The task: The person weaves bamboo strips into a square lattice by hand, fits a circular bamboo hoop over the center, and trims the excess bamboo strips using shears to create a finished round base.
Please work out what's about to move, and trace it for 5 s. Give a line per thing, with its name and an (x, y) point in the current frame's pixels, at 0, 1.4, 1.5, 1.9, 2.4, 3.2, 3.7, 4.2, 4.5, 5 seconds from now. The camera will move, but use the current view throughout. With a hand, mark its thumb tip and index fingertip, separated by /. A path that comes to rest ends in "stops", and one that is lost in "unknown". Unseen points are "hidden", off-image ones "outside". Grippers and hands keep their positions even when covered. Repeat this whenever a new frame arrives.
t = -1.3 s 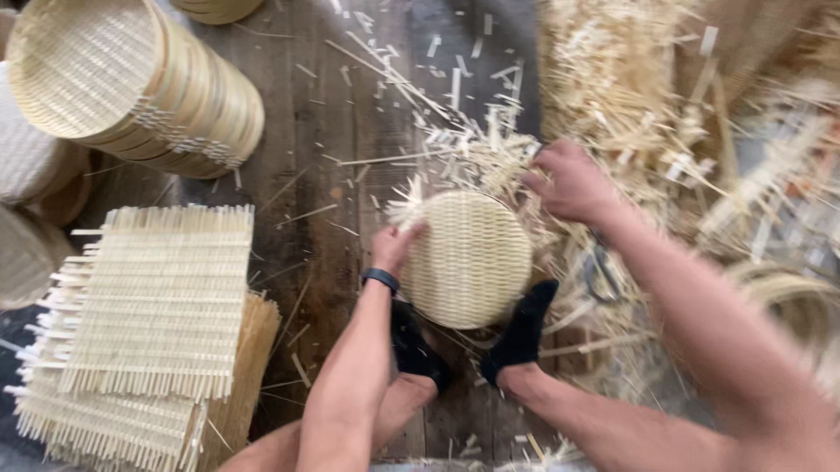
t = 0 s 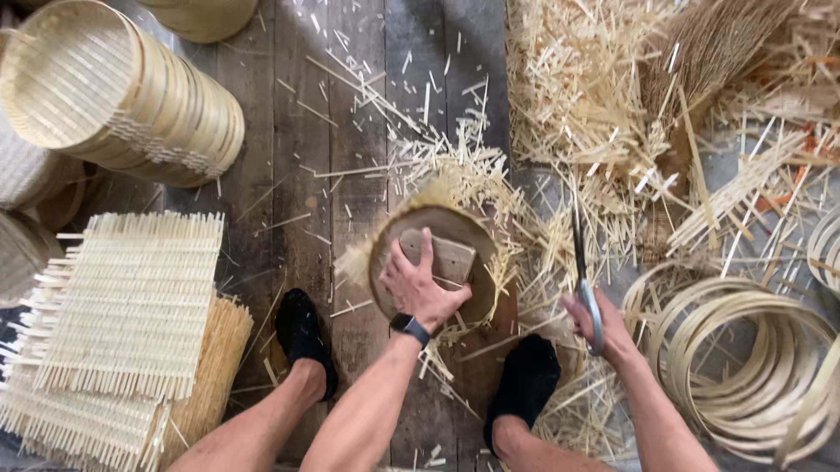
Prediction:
metal shears: (583, 282) (531, 285) (519, 274) (517, 265) (530, 270) (525, 264) (535, 273) (527, 266) (524, 268) (519, 266)
round woven bamboo base with hoop: (430, 260) (443, 283) (445, 282) (448, 287) (449, 293) (449, 293) (446, 295) (440, 292) (444, 297) (443, 299)
round wooden mold with block handle: (432, 266) (443, 280) (445, 279) (448, 284) (449, 292) (451, 292) (447, 295) (441, 291) (446, 295) (444, 299)
left hand: (467, 290)/(422, 226) (484, 279)/(417, 245) (486, 282)/(419, 244) (486, 302)/(434, 242) (474, 328)/(458, 251) (473, 321)/(435, 247) (455, 338)/(457, 256) (479, 309)/(415, 254) (468, 332)/(435, 252) (445, 347)/(459, 260)
right hand: (562, 295)/(571, 304) (531, 295)/(557, 295) (526, 285)/(553, 285) (531, 278)/(554, 271) (543, 279)/(561, 265) (556, 268)/(558, 263) (557, 282)/(561, 270) (543, 270)/(555, 262) (548, 268)/(558, 268) (525, 280)/(552, 268)

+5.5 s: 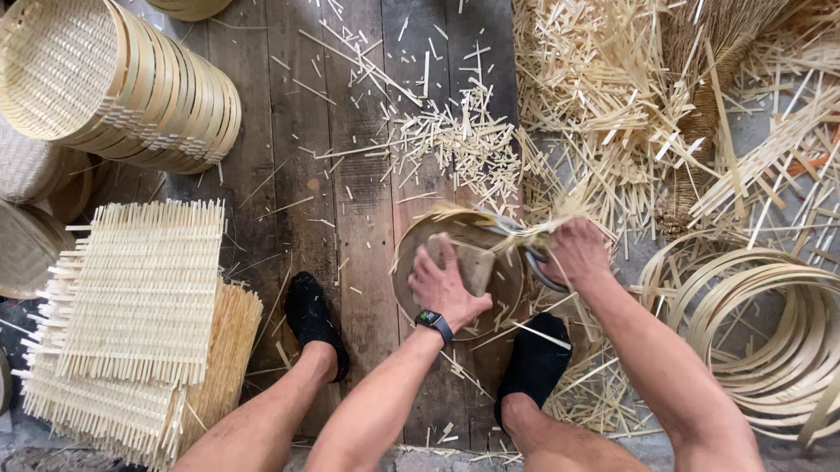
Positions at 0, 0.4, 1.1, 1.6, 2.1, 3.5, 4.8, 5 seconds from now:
metal shears: (532, 243) (528, 242) (537, 247) (606, 214) (597, 231) stops
round woven bamboo base with hoop: (459, 274) (457, 275) (449, 276) (450, 277) (455, 275) (474, 273) (446, 261) (455, 234)
round wooden mold with block handle: (459, 273) (458, 274) (449, 275) (450, 275) (454, 276) (472, 268) (450, 243) (454, 216)
left hand: (488, 298)/(435, 231) (469, 313)/(462, 233) (490, 297)/(456, 236) (483, 311)/(473, 243) (465, 230)/(450, 205) (409, 271)/(412, 266) (421, 244)/(382, 209) (434, 247)/(409, 203)
right hand: (549, 252)/(562, 238) (543, 251)/(566, 238) (546, 251)/(562, 233) (589, 221)/(605, 241) (541, 261)/(550, 250) (529, 288)/(525, 289) (478, 296)/(499, 241) (488, 256)/(500, 233)

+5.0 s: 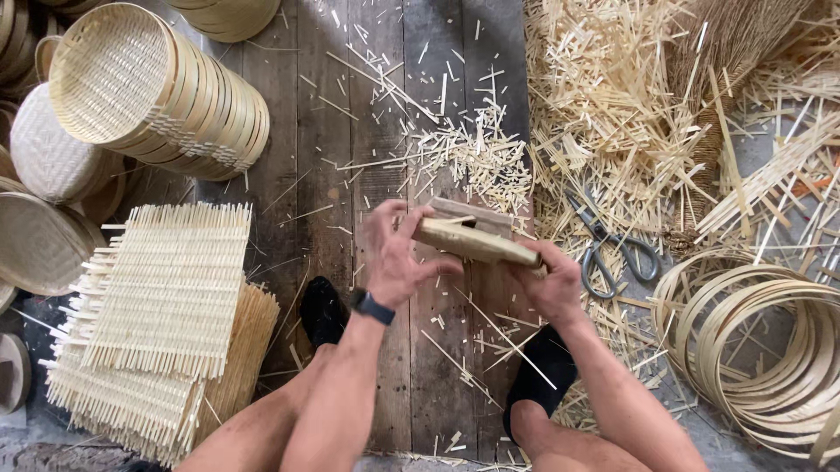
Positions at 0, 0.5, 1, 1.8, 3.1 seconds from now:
round woven bamboo base with hoop: (472, 243) (471, 288) (474, 290) (465, 290) (467, 286)
left hand: (452, 254)/(431, 211) (420, 249)/(415, 258) (471, 271)/(462, 223) (408, 252)/(407, 275) (489, 231)/(466, 244)
right hand: (504, 265)/(516, 243) (482, 262)/(503, 225) (481, 285)/(513, 250) (510, 290)/(531, 278) (505, 374)/(503, 359)

